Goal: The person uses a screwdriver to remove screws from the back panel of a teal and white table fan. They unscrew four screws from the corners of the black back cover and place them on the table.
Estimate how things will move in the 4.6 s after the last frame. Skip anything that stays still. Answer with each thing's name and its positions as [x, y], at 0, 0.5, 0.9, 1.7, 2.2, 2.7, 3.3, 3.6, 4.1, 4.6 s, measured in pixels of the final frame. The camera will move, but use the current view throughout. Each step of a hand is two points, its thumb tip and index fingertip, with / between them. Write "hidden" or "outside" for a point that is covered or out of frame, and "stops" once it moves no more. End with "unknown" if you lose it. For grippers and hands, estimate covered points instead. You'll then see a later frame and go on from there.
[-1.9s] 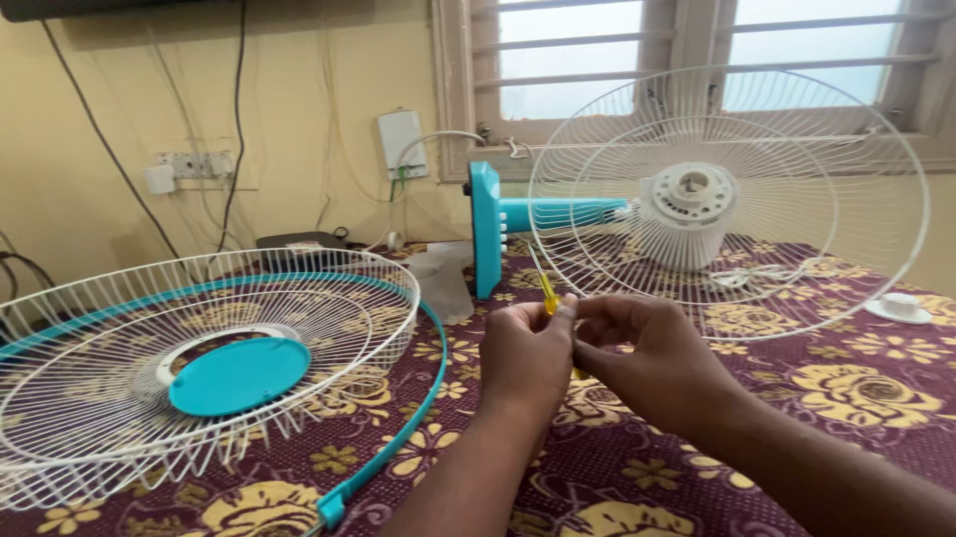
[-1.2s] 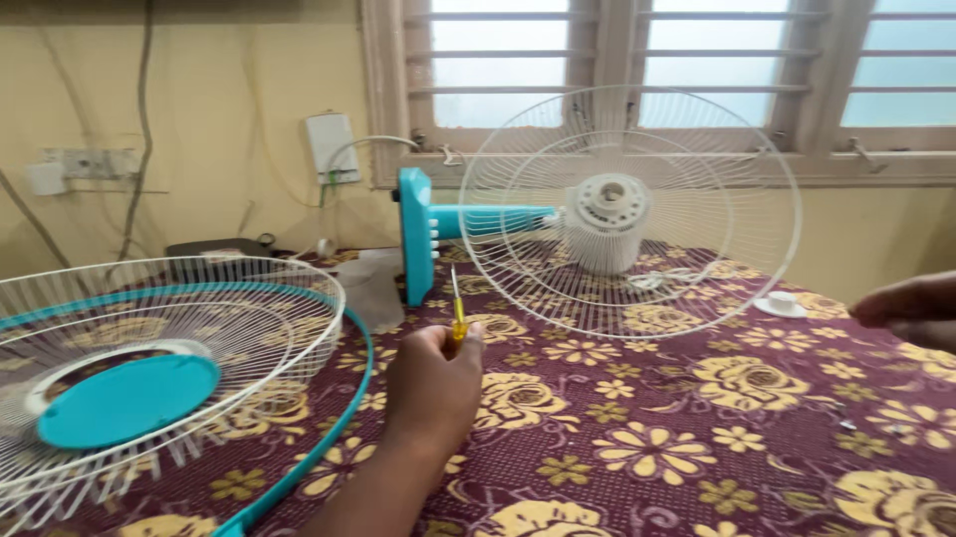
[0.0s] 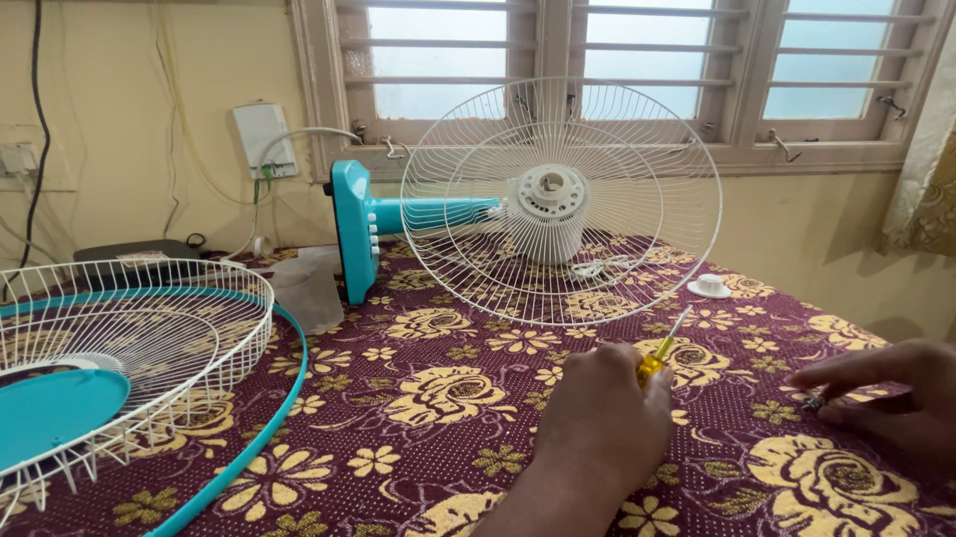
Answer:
yellow-handled screwdriver: [659, 355] [655, 356] [657, 360] [640, 351] [465, 309] [415, 319] [413, 325] [405, 324] [397, 321] [397, 327]
teal and white table fan: [505, 210] [505, 210] [505, 210] [505, 210] [505, 210] [505, 210] [514, 210] [492, 216] [476, 228] [479, 246]
bunch of small metal screws: [811, 400] hidden hidden [849, 346] hidden hidden hidden hidden hidden hidden
left hand: [664, 375]/[641, 387] [662, 379]/[640, 395] [667, 380]/[637, 390] [652, 368]/[629, 381] [480, 310]/[477, 341] [422, 326]/[429, 351] [424, 331]/[433, 362] [415, 331]/[424, 363] [408, 327]/[417, 351] [411, 333]/[417, 361]
right hand: [819, 410]/[797, 383] [822, 359]/[818, 349] [848, 343]/[846, 329] [857, 313]/[848, 297] [573, 291]/[586, 285] [417, 272]/[456, 280] [414, 254]/[451, 260] [399, 257]/[441, 263] [417, 265]/[448, 284] [460, 288]/[486, 301]

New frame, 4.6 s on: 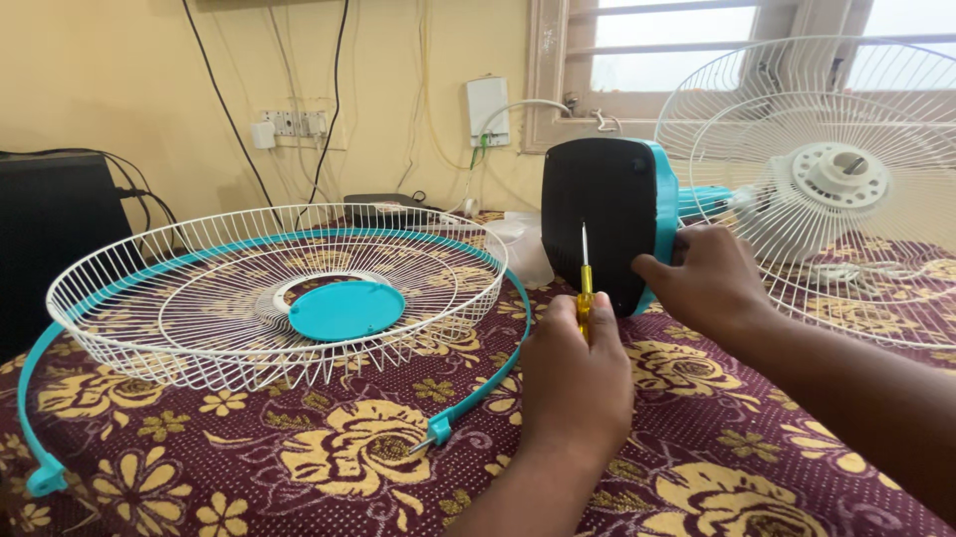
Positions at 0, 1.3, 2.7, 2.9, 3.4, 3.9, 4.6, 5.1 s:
yellow-handled screwdriver: [586, 288] [544, 234] [568, 218] [577, 239] [591, 301] [624, 349] [626, 285] [625, 287]
teal and white table fan: [724, 206] [782, 240] [815, 223] [833, 222] [836, 221] [845, 233] [819, 227] [814, 232]
left hand: [601, 294]/[598, 325] [581, 229]/[561, 257] [633, 186]/[603, 221] [636, 202]/[603, 240] [632, 259]/[634, 297] [656, 306]/[672, 345] [695, 307]/[654, 326] [695, 307]/[654, 326]
right hand: [638, 264]/[662, 282] [850, 305]/[849, 288] outside/[934, 231] outside/[950, 196] outside/[931, 117] outside/[913, 100] [894, 66]/[888, 86] [886, 64]/[883, 77]

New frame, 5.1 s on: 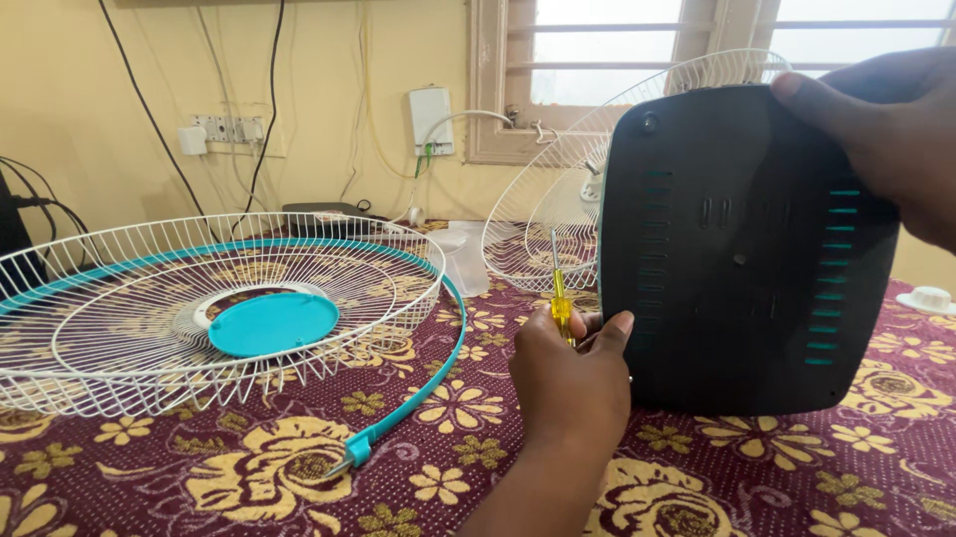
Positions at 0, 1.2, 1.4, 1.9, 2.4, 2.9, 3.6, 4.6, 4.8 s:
yellow-handled screwdriver: [560, 297] [560, 306] [557, 310] [556, 300] [555, 287] [543, 286] [788, 298] outside outside
teal and white table fan: [727, 243] [745, 251] [739, 251] [719, 249] [702, 244] [704, 244] [698, 244] stops
left hand: [627, 316]/[588, 336] [631, 330]/[596, 350] [630, 333]/[587, 353] [609, 339]/[576, 343] [603, 322]/[577, 321] [568, 272]/[562, 308] [763, 310]/[638, 226] [722, 330]/[622, 205] [723, 335]/[632, 206]
right hand: [789, 87]/[789, 99] [802, 106]/[810, 111] [799, 158]/[874, 105] [750, 340]/[801, 331] [723, 318]/[764, 307] [750, 320]/[865, 269] [830, 325]/[774, 371] outside outside/[950, 119]

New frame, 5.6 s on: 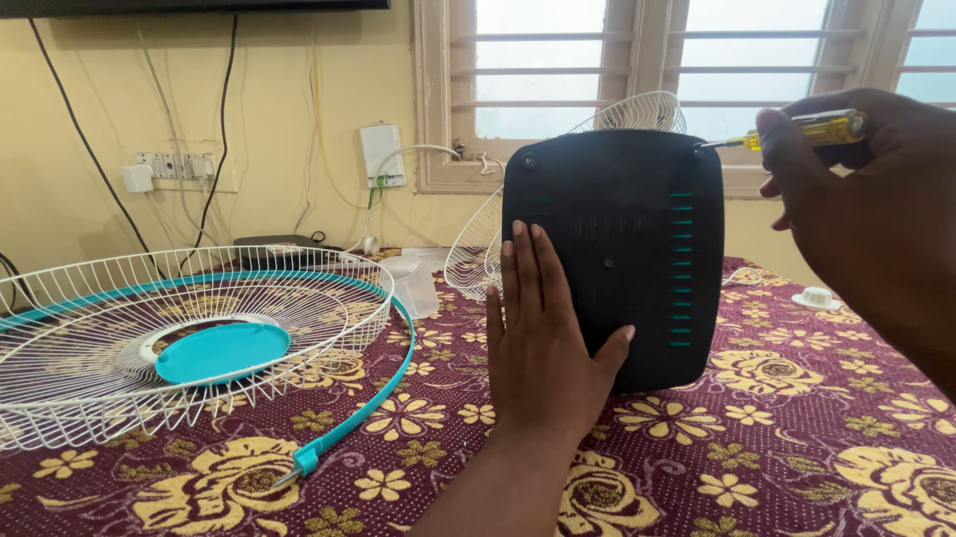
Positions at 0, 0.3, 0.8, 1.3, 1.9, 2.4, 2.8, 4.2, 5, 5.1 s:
left hand: [627, 330]/[533, 230] [625, 329]/[531, 228] [668, 249]/[625, 150] [697, 172]/[697, 135] [702, 171]/[699, 157] [702, 166]/[692, 147] [700, 165]/[690, 146] [690, 178]/[689, 154] [700, 169]/[696, 159] [701, 167]/[697, 158]
right hand: [766, 123]/[774, 138] [759, 129]/[772, 133] [768, 112]/[774, 137] [775, 118]/[786, 142] [765, 122]/[780, 156] [768, 124]/[783, 141] [771, 138]/[783, 130] [777, 108]/[794, 152] stops

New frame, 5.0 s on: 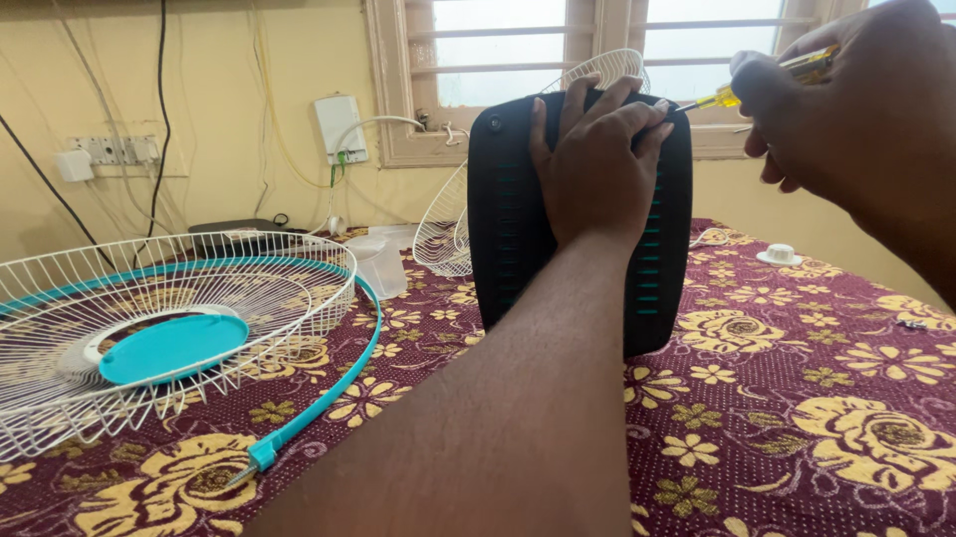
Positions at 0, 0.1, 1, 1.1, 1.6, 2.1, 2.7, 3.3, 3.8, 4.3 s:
left hand: [664, 131]/[659, 121] [664, 129]/[660, 119] [664, 199]/[649, 110] [677, 212]/[651, 115] [700, 228]/[672, 119] [703, 228]/[678, 119] [705, 231]/[681, 119] [703, 228]/[688, 113] stops
right hand: [736, 70]/[753, 107] [736, 69]/[751, 114] [720, 83]/[745, 128] [719, 77]/[744, 118] [731, 77]/[749, 112] [731, 85]/[752, 114] [715, 107]/[737, 91] [720, 84]/[737, 87] [701, 113]/[727, 86] [712, 79]/[728, 70]

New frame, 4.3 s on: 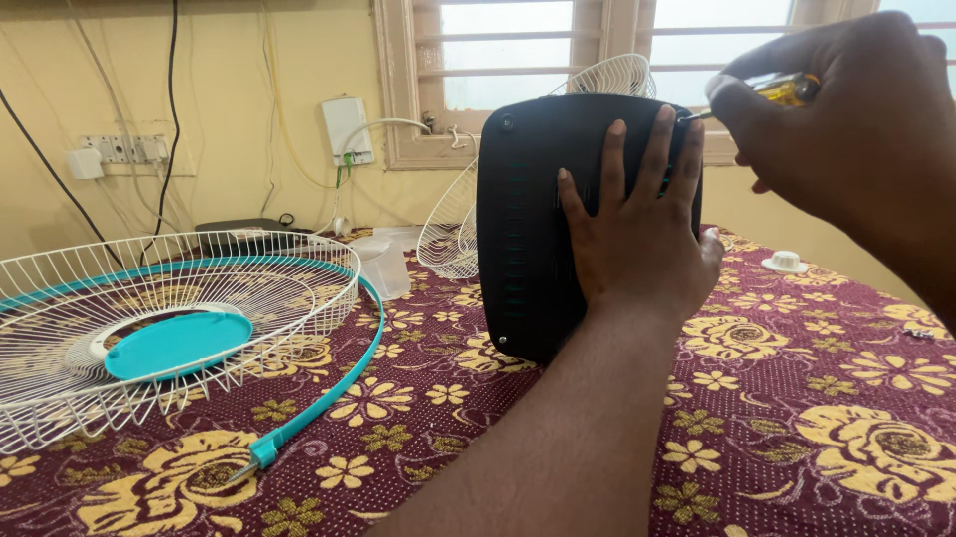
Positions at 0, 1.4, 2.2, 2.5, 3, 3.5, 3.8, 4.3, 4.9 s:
yellow-handled screwdriver: [759, 97] [745, 116] [750, 106] [747, 116] [767, 93] [818, 40] [764, 74] [745, 88] [738, 88]
right hand: [718, 83]/[734, 75] [703, 129]/[711, 116] [710, 124]/[731, 107] [698, 129]/[713, 113] [712, 107]/[733, 96] [746, 74]/[756, 69] [706, 114]/[720, 102] [688, 120]/[710, 112] [683, 121]/[710, 113]

